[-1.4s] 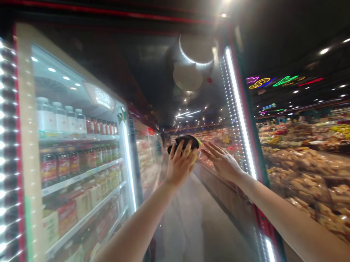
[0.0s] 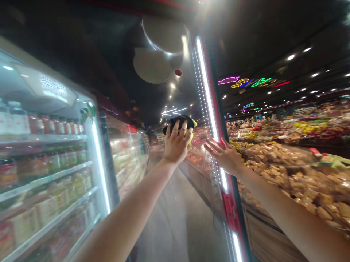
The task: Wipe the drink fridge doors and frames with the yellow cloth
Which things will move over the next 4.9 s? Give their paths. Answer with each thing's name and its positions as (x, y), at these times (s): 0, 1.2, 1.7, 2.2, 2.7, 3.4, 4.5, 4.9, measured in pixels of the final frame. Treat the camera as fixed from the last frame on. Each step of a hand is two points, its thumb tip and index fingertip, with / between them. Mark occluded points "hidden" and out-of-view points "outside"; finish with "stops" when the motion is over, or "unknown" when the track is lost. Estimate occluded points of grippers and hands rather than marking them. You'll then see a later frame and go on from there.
yellow and black cleaning cloth: (180, 127) (206, 152) (209, 154) (207, 156) (196, 167) (203, 167) (156, 175) (145, 180)
left hand: (188, 143)/(193, 132) (210, 163)/(216, 149) (212, 166)/(219, 154) (208, 169)/(207, 151) (187, 187)/(179, 167) (138, 218)/(130, 197) (98, 243)/(84, 221) (85, 251)/(69, 229)
right hand: (217, 155)/(202, 146) (232, 163)/(220, 154) (232, 160)/(221, 151) (215, 159)/(208, 147) (191, 173)/(191, 158) (195, 170)/(196, 156) (150, 189)/(147, 174) (138, 192)/(139, 173)

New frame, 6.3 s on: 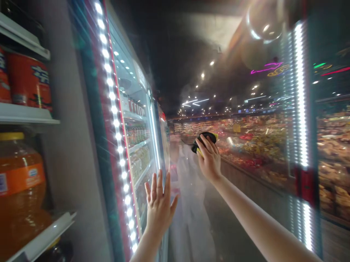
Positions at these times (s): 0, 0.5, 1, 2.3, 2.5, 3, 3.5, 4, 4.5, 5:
yellow and black cleaning cloth: (205, 142) (190, 146) (174, 157) (151, 188) (150, 193) (157, 213) (164, 210) (169, 181) (190, 191) (205, 181)
left hand: (174, 191)/(170, 175) (169, 198)/(161, 181) (156, 208)/(150, 186) (136, 248)/(131, 218) (140, 254)/(134, 223) outside/(143, 242) outside/(145, 238) (157, 236)/(149, 213) (158, 218)/(154, 200) (169, 210)/(165, 193)
right hand: (198, 153)/(193, 142) (184, 157)/(180, 146) (169, 171)/(163, 160) (143, 207)/(130, 204) (143, 212)/(131, 206) (152, 231)/(138, 229) (160, 228)/(148, 223) (165, 197)/(157, 187) (183, 201)/(176, 188) (196, 190)/(196, 177)

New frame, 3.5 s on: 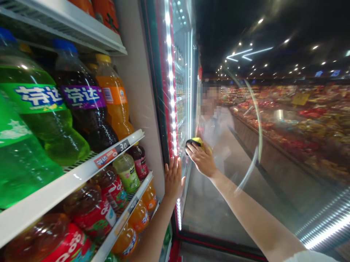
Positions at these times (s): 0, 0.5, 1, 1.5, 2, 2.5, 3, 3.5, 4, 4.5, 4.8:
yellow and black cleaning cloth: (197, 147) (206, 127) (224, 139) (242, 135) (254, 140) (273, 140) (291, 139) (306, 139) (325, 141) outside outside
left hand: (181, 175)/(181, 159) (189, 161)/(187, 145) (192, 150)/(192, 137) (201, 148)/(202, 134) (221, 147)/(222, 132) (241, 150)/(244, 133) (256, 152)/(265, 133) (264, 151)/(277, 133) (284, 153)/(303, 136) (306, 157)/(329, 141) (313, 157)/(339, 141)
right hand: (192, 157)/(184, 151) (200, 138)/(195, 128) (214, 145)/(210, 134) (229, 141)/(233, 129) (241, 146)/(246, 135) (261, 146)/(266, 134) (279, 145)/(286, 132) (294, 145)/(300, 132) (313, 147)/(320, 134) (343, 146)/(349, 134) outside

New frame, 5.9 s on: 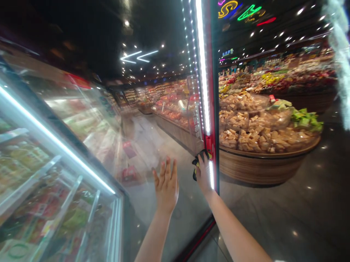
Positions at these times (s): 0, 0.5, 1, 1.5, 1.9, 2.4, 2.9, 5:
yellow and black cleaning cloth: (201, 161) (201, 157) (197, 152) (184, 160) (178, 169) (175, 174) (156, 188) outside
left hand: (175, 176)/(175, 161) (172, 180)/(171, 165) (163, 187)/(160, 173) (149, 202)/(143, 187) (135, 216)/(129, 202) (114, 234)/(104, 222) (101, 248)/(85, 238) outside
right hand: (198, 165)/(198, 153) (196, 159)/(199, 147) (191, 159)/(191, 147) (179, 173)/(175, 161) (176, 180)/(168, 169) (171, 186)/(163, 174) (153, 200)/(143, 189) outside

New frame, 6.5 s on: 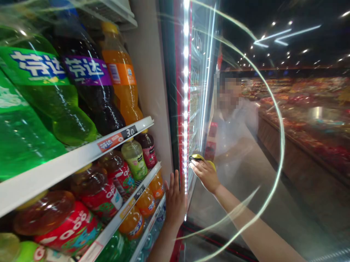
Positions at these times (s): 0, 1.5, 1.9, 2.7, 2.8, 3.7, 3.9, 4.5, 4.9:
yellow and black cleaning cloth: (202, 162) (210, 170) (225, 179) (250, 166) (241, 166) (267, 175) (294, 181) (345, 192) outside
left hand: (183, 191)/(184, 174) (192, 172)/(195, 165) (204, 172)/(209, 166) (217, 175)/(221, 170) (219, 175)/(222, 171) (239, 178)/(245, 171) (246, 181)/(258, 177) (267, 187)/(283, 184) (282, 190)/(301, 187)
right hand: (196, 171)/(189, 166) (208, 179)/(201, 173) (223, 185)/(216, 180) (242, 171)/(239, 162) (235, 172)/(231, 163) (262, 180)/(260, 171) (282, 183)/(281, 173) (322, 188)/(331, 178) (334, 192)/(348, 183)

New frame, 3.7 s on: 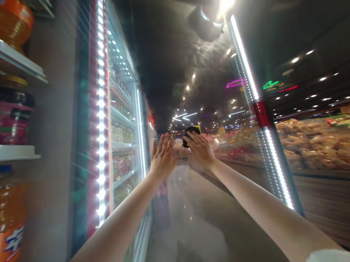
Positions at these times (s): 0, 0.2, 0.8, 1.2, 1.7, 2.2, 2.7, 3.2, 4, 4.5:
yellow and black cleaning cloth: (191, 136) (207, 131) (229, 128) (232, 126) (249, 127) (250, 130) (259, 133) (264, 145) (246, 142) (240, 150)
left hand: (175, 154)/(173, 137) (183, 154)/(186, 138) (201, 152)/(203, 136) (210, 149)/(213, 134) (220, 147)/(222, 133) (233, 149)/(239, 135) (236, 151)/(243, 137) (238, 154)/(245, 140) (230, 158)/(236, 144) (220, 162)/(224, 147)
right hand: (192, 144)/(185, 135) (204, 140)/(198, 131) (223, 132)/(220, 124) (228, 132)/(226, 122) (245, 134)/(242, 126) (248, 137)/(244, 128) (259, 138)/(255, 129) (263, 148)/(259, 139) (246, 149)/(240, 141) (239, 156)/(232, 150)

